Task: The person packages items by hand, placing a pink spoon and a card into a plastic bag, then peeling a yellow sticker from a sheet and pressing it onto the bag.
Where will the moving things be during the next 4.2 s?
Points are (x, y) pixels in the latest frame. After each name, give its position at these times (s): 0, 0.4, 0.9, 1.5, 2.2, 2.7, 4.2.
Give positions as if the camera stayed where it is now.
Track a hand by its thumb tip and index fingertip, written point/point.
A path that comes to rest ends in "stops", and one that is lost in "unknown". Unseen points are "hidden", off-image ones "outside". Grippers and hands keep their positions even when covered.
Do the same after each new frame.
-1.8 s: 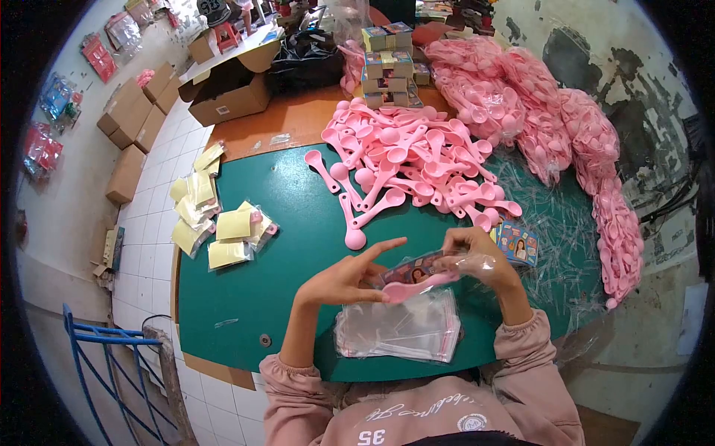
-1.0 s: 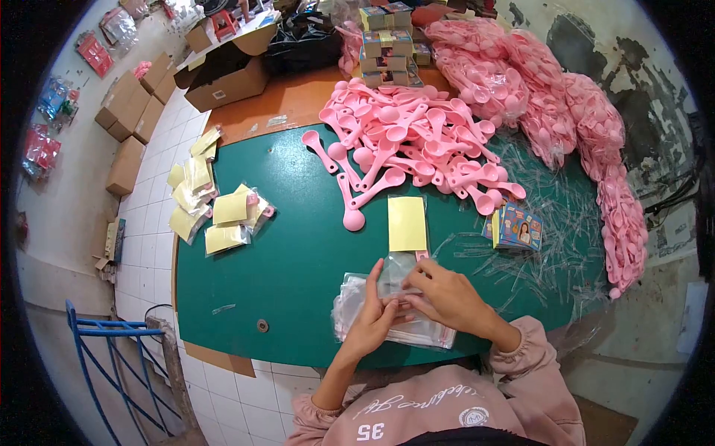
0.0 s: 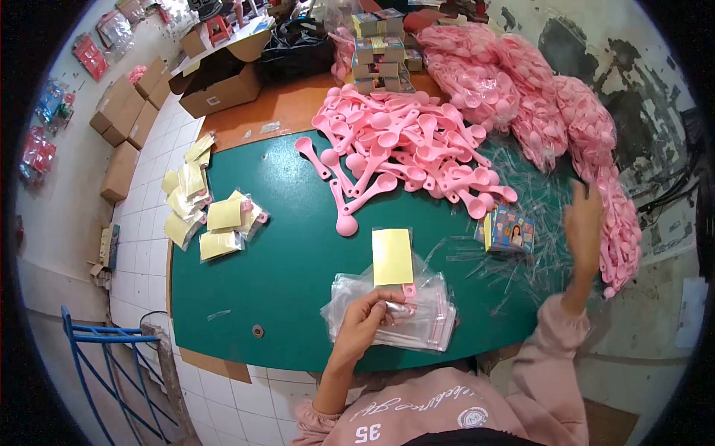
clear bag packed with card and pink spoon: (392, 263) (403, 269) (402, 277) (400, 276) (267, 205) stops
clear plastic bag: hidden hidden hidden hidden (397, 273) (403, 271) (407, 261)
pink plastic spoon: hidden hidden hidden hidden hidden (496, 170) (422, 252)
left hand: (385, 298)/(402, 297) (386, 319)/(396, 302) (397, 321)/(391, 317) (396, 313)/(391, 302) (364, 270)/(353, 255) (402, 267)/(399, 255) (405, 253)/(415, 254)
right hand: (567, 205)/(577, 187) (431, 304)/(433, 292) (427, 302)/(428, 304) (429, 297)/(433, 290) (522, 187)/(523, 180) (493, 180)/(495, 172) (449, 226)/(446, 219)

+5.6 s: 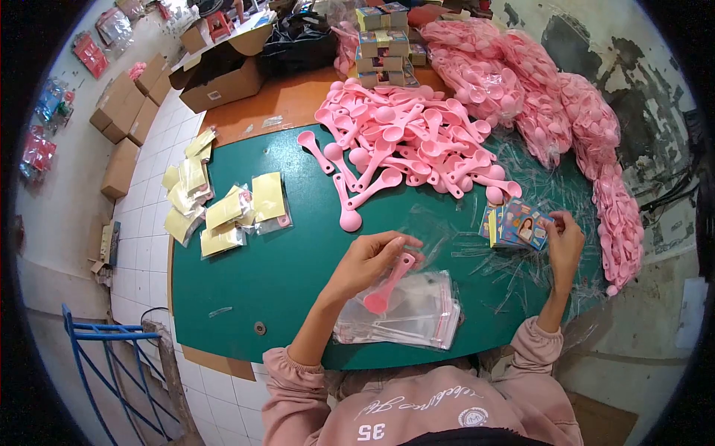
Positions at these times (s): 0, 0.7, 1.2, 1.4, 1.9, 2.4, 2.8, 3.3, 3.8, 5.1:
clear plastic bag: (400, 268) (403, 279) (403, 281) (405, 286) (412, 291) (411, 293) (438, 264) (403, 253) (400, 249) (408, 263)
pink plastic spoon: (389, 283) (390, 293) (389, 294) (389, 298) (389, 302) (397, 302) (437, 272) hidden hidden hidden
picture card with yellow back: (528, 225) (460, 239) (456, 253) (449, 262) (425, 286) (419, 283) (436, 258) (402, 245) (399, 240) (407, 252)
left hand: (402, 238)/(418, 244) (415, 254)/(424, 262) (415, 252)/(420, 263) (415, 264)/(420, 269) (420, 272)/(429, 253) (417, 279)/(410, 232) (394, 276)/(398, 231) (396, 307)/(381, 267) (396, 306)/(364, 266) (394, 308)/(405, 298)
right hand: (547, 224)/(553, 215) (493, 221)/(490, 214) (486, 229)/(484, 221) (469, 242)/(468, 234) (444, 276)/(438, 269) (436, 280)/(430, 264) (458, 259)/(460, 251) (423, 305)/(420, 286) (416, 322)/(417, 307) (438, 298)/(436, 284)

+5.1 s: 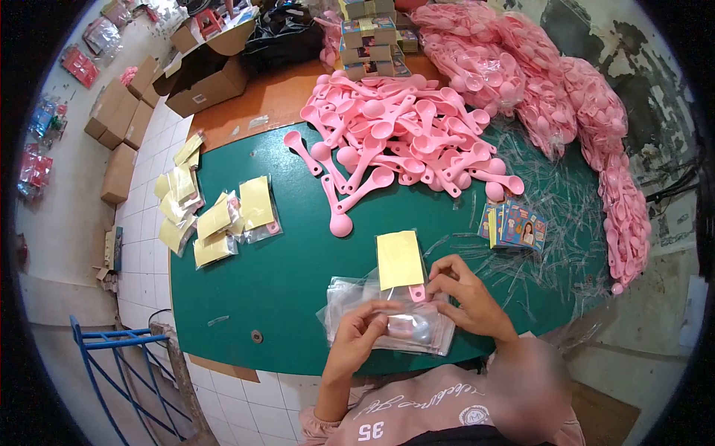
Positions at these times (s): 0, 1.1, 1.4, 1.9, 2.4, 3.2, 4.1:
clear plastic bag: (401, 270) (404, 274) (404, 275) (266, 203) stops
picture card with yellow back: (399, 260) (403, 270) (404, 272) (266, 199) stops
clear plastic bag: hidden hidden hidden (399, 279) (412, 287) (408, 277) (406, 292)
pink plastic spoon: hidden hidden (493, 178) (492, 169) (458, 234) (437, 238) (430, 277)
left hand: (386, 318)/(397, 307) (393, 308)/(385, 301) (396, 312)/(395, 289) (380, 273)/(371, 255) (408, 278)/(404, 267) (404, 271)/(402, 251) (416, 282)/(423, 254)
right hand: (432, 308)/(429, 294) (428, 295)/(440, 291) (427, 299)/(428, 280) (490, 180)/(490, 170) (478, 240)/(482, 231) (453, 240)/(451, 234) (445, 270)/(441, 263)

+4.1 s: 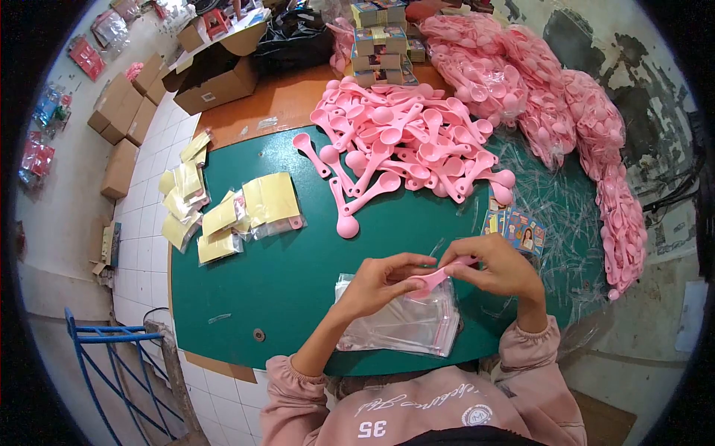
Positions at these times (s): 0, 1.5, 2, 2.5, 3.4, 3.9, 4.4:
clear plastic bag: (411, 292) (405, 276) (409, 294) (416, 307) (428, 288) (414, 313) (428, 303)
pink plastic spoon: (437, 277) (390, 296) (394, 307) (395, 318) (401, 314) (404, 325) (426, 313)
picture card with yellow back: (526, 233) (529, 236) (469, 254) (444, 300) (445, 282) (425, 304) (427, 298)
left hand: (422, 282)/(429, 256) (401, 250)/(420, 252) (413, 263)/(431, 269) (427, 290)/(439, 280) (419, 277)/(429, 279) (429, 294)/(427, 247) (395, 324)/(398, 287)
right hand: (450, 270)/(446, 263) (550, 232)/(560, 220) (502, 242)/(500, 236) (458, 288)/(451, 276) (492, 259)/(490, 248) (443, 305)/(435, 292) (456, 297)/(458, 286)

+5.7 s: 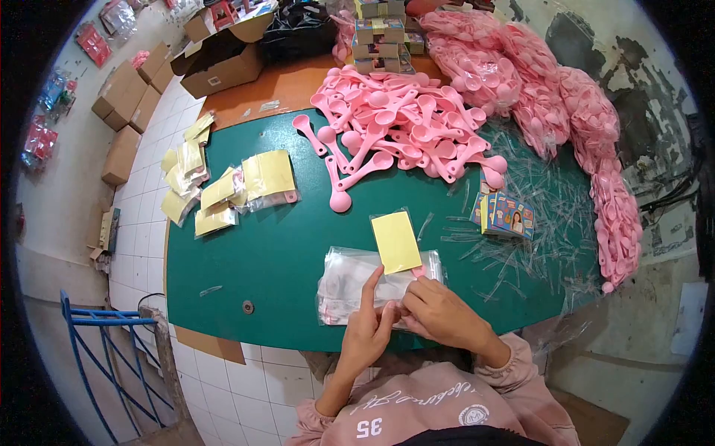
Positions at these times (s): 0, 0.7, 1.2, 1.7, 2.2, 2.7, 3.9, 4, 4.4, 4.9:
clear plastic bag: (398, 249) (393, 259) (395, 261) (398, 270) (396, 271) (335, 236) (235, 158) stops
picture card with yellow back: (395, 241) (392, 248) (394, 252) (397, 267) (395, 267) (334, 231) (233, 156) stops
left hand: (392, 306)/(378, 269) (380, 300)/(389, 293) (375, 308)/(386, 301) (388, 308)/(385, 303) (381, 299)/(374, 296) (327, 269)/(317, 239) (395, 221)/(390, 212) (396, 223)/(394, 211) (398, 222)/(402, 214) (395, 221)/(402, 218)
right hand: (404, 320)/(409, 308) (547, 220)/(547, 213) (418, 301)/(419, 285) (417, 296)/(419, 295) (420, 290)/(424, 284) (437, 249)/(437, 229) (469, 176)/(472, 164) (475, 174)/(479, 163) (455, 184)/(458, 171) (464, 181)/(465, 169)

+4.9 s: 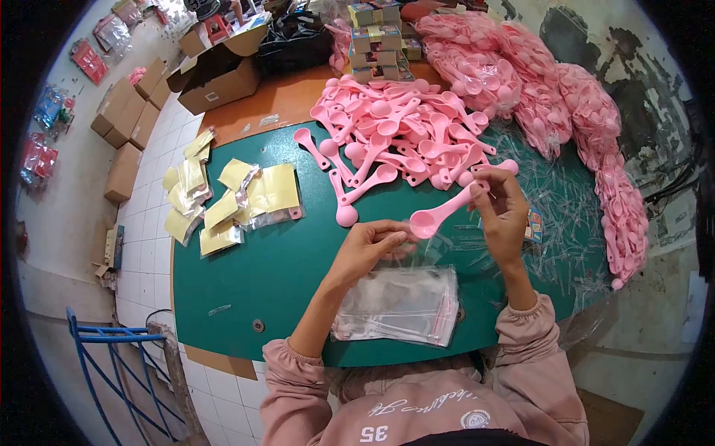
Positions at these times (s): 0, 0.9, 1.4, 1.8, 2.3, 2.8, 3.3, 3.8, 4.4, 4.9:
clear plastic bag: (411, 252) (416, 250) (395, 234) (402, 248) (400, 261) (399, 262) (398, 266) (401, 273) (402, 276) (414, 263)
pink plastic spoon: (447, 209) (416, 248) (373, 265) (378, 274) (379, 279) (378, 280) (378, 280) (378, 287) (377, 298) (414, 268)
picture card with yellow back: (533, 227) (533, 227) (522, 222) (535, 222) (467, 211) (454, 232) (458, 219) (444, 251) (418, 267) (406, 260)
left hand: (403, 234)/(410, 230) (410, 241)/(425, 242) (381, 216)/(401, 219) (398, 231)/(415, 233) (403, 238)/(421, 238) (403, 239)/(422, 240) (403, 239)/(420, 242) (407, 251)/(418, 247) (413, 274)/(426, 246) (387, 280)/(393, 222)
right hand: (471, 191)/(472, 178) (441, 217)/(440, 208) (540, 221)/(556, 205) (558, 214)/(565, 206) (502, 200)/(499, 192) (487, 214)/(485, 206) (495, 205)/(492, 197) (469, 232)/(470, 225) (442, 251)/(448, 241) (446, 251)/(440, 237)

